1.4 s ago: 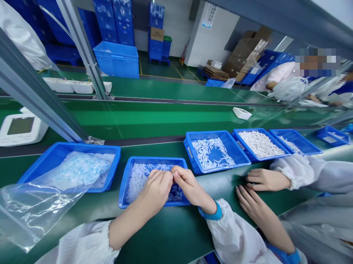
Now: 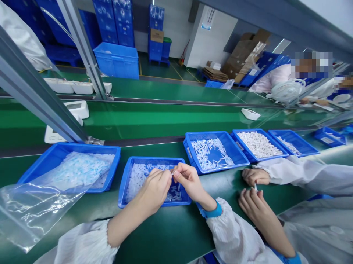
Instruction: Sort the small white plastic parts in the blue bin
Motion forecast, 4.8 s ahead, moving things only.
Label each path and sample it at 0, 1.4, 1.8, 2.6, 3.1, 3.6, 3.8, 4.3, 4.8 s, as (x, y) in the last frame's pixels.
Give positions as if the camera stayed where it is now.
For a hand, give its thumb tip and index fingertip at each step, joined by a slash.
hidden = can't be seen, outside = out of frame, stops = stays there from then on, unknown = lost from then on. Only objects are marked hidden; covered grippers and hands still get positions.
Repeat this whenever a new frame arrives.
left hand: (170, 177)/(170, 186) (168, 173)/(167, 183) (169, 175)/(170, 177) (169, 178)/(176, 173) (167, 179)/(176, 177) stops
right hand: (173, 172)/(177, 178) (173, 172)/(173, 172) (180, 166)/(180, 170) (248, 196)/(235, 195) (194, 180)/(186, 177) (172, 177)/(176, 188) stops

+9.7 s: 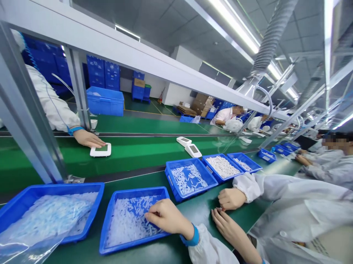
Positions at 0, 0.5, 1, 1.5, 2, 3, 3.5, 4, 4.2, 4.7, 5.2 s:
right hand: (146, 216)/(157, 222) (159, 191)/(159, 203) (145, 205)/(152, 214) (143, 201)/(150, 210) (146, 197)/(152, 207) (146, 196)/(148, 205) (164, 202)/(164, 198) (185, 172)/(182, 178) (186, 168)/(187, 174) (158, 211)/(152, 216) (155, 215)/(154, 221)

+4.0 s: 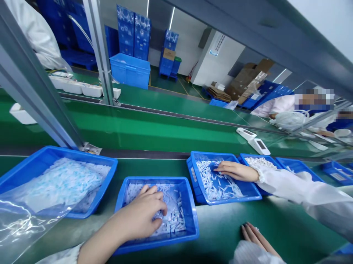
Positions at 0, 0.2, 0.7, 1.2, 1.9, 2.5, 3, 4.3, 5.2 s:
left hand: (160, 220)/(165, 220) (160, 220)/(165, 219) (160, 218)/(168, 203) (160, 218)/(163, 212) (159, 221)/(164, 210) (159, 224)/(162, 216) (158, 224)/(162, 216) (159, 206)/(162, 205) (163, 197)/(168, 201)
right hand: (222, 174)/(214, 179) (223, 167)/(222, 175) (174, 210)/(166, 213) (169, 213)/(168, 220) (170, 207)/(167, 214) (172, 219)/(168, 218) (174, 217)/(168, 217) (168, 204)/(167, 202) (173, 196)/(173, 194)

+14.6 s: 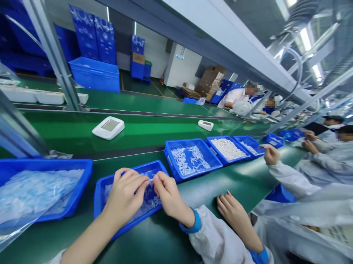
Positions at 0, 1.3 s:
left hand: (147, 179)/(151, 180) (142, 183)/(149, 189)
right hand: (155, 176)/(157, 189) (152, 184)/(152, 194)

